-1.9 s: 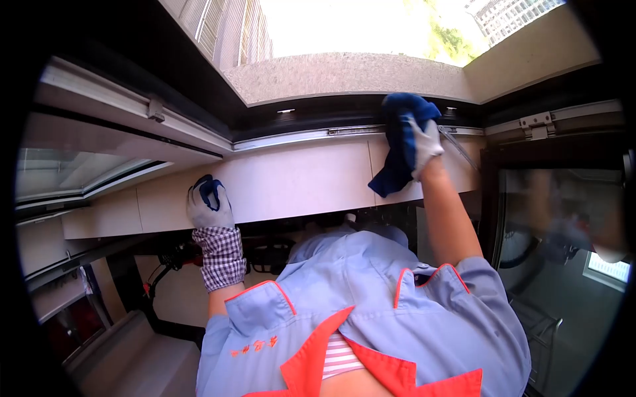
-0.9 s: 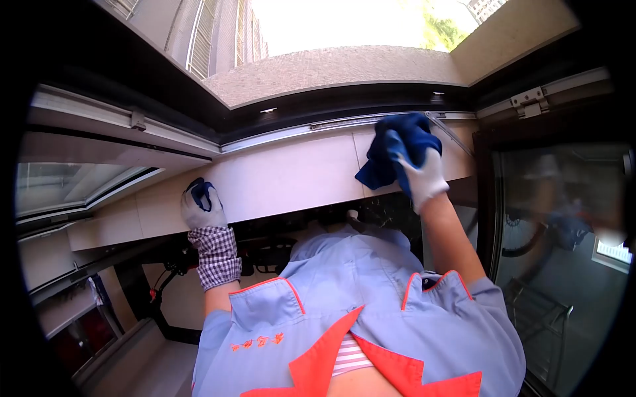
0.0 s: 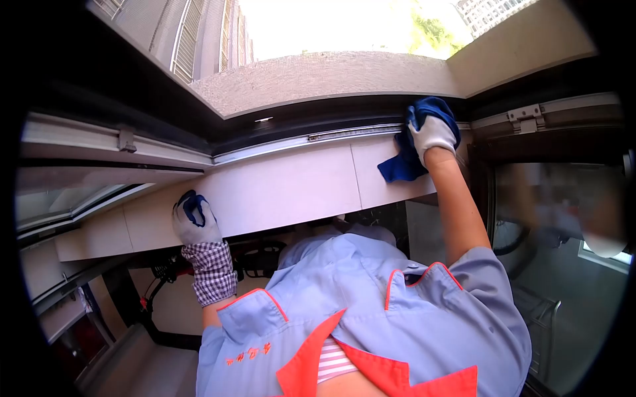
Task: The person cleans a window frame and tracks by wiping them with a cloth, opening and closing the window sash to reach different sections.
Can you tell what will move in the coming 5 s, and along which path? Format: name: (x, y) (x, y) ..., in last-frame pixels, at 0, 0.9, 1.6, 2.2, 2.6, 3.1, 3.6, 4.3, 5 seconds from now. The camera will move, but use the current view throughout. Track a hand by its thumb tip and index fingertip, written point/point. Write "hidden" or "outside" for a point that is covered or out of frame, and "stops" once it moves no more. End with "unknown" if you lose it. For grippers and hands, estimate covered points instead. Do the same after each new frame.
blue cleaning cloth: (417, 137) (420, 183) (420, 168) (428, 151) (433, 151) (429, 151) (432, 141) (445, 176) (420, 158)
left hand: (202, 201)/(192, 197) (201, 200)/(191, 195) (236, 186)/(227, 174) (237, 194)/(230, 182) (230, 199)/(223, 189) stops
right hand: (407, 110)/(417, 110) (459, 187)/(445, 180) (451, 163)/(454, 162) (450, 132)/(452, 132) (449, 126)/(453, 131) (446, 112)/(450, 115) (454, 119)/(456, 110) (477, 202)/(487, 201) (451, 112)/(457, 119)

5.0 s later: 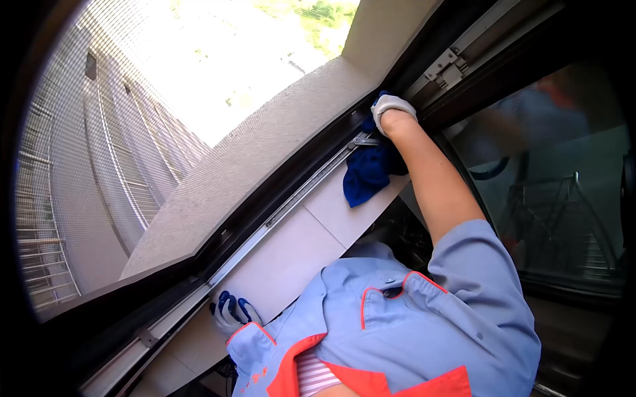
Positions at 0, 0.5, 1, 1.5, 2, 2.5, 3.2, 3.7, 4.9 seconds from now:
blue cleaning cloth: (370, 167) (375, 165) (376, 161) (374, 155) (400, 180) (379, 167) (378, 222) (369, 254) (357, 357)
glass window sash: (547, 184) (547, 184) (547, 184) (547, 184) (547, 184) (547, 184) (547, 184) (547, 184) (519, 112)
left hand: (240, 301)/(231, 299) (241, 303)/(231, 300) (241, 303)/(231, 301) (242, 303)/(230, 298) (240, 302)/(230, 299) (242, 303)/(231, 300) (239, 316)/(229, 311) (362, 284)/(371, 258) (347, 369)/(350, 346)
right hand: (371, 108)/(382, 108) (384, 107)/(383, 104) (380, 105)/(385, 103) (378, 109)/(381, 110) (434, 194)/(426, 181) (380, 173)/(406, 154) (399, 220)/(392, 200) (401, 258)/(377, 242) (518, 246)/(512, 237)

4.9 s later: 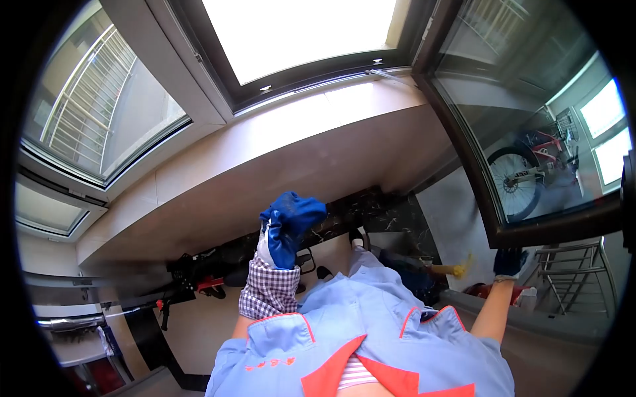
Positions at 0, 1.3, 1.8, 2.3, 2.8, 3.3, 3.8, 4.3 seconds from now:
blue cleaning cloth: (296, 213) (275, 251) (252, 250) (245, 239) (255, 231) (254, 223) (245, 217) (246, 215)
glass window sash: (532, 114) (472, 72) hidden hidden hidden outside (229, 55) (284, 6)
left hand: (277, 211)/(297, 198) (253, 253)/(270, 233) (233, 255)/(239, 235) (229, 244)/(230, 226) (234, 228)/(235, 214) (244, 232)/(244, 223) (232, 230)/(232, 218) (229, 226)/(236, 213)
right hand: (526, 249)/(519, 238) (381, 241)/(374, 225) unknown

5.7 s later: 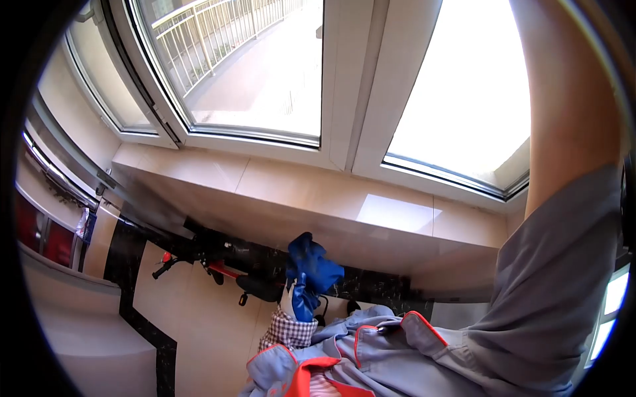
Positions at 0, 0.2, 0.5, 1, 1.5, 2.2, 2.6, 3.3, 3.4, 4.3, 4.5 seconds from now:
blue cleaning cloth: hidden (319, 273) (335, 276) (359, 284) (363, 280) (378, 286) (406, 296) (429, 305) (434, 306) (425, 304) (417, 308)

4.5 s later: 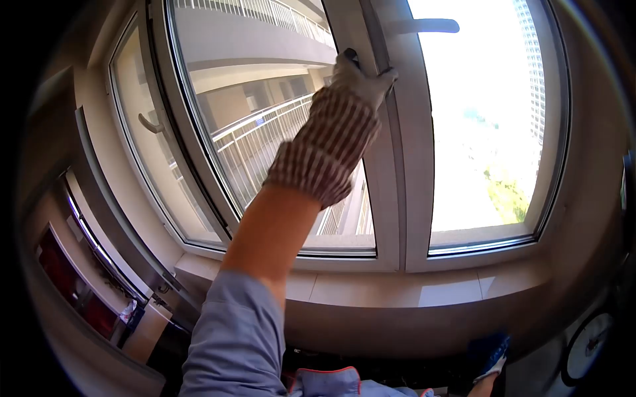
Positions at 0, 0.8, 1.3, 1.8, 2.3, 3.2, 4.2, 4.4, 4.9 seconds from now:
blue cleaning cloth: (485, 350) (497, 349) (505, 348) (515, 323) (493, 323) (441, 297) (415, 279) (406, 276) (391, 282)
glass window sash: (268, 124) (319, 133) (352, 189) (333, 214) (233, 263) (151, 278) (207, 266) stops
left hand: (390, 77)/(348, 60) outside (372, 11)/(358, 12) (346, 60)/(331, 54) (185, 113)/(170, 108) (69, 261)/(60, 258) (285, 274)/(273, 275) stops
right hand: (507, 321)/(492, 322) (515, 308)/(497, 312) (530, 331)/(510, 330) (544, 310)/(533, 303) (517, 306)/(502, 303) (457, 281)/(443, 281) (400, 264)/(404, 265) (388, 263)/(393, 264) (389, 271)/(392, 267)

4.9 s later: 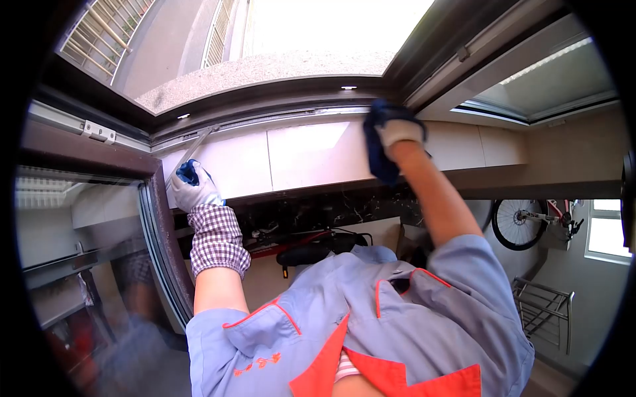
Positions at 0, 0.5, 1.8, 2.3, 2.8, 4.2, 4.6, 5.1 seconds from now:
blue cleaning cloth: (384, 142) (400, 140) (404, 150) (392, 143) (362, 127) (187, 126) (190, 132) (194, 131)
right hand: (379, 124)/(381, 117) (387, 117)/(389, 109) (412, 146)/(417, 144) (391, 119)/(394, 117) (320, 117)/(326, 115) (170, 149)/(170, 150) (187, 141)/(187, 136) (183, 143)/(181, 142)

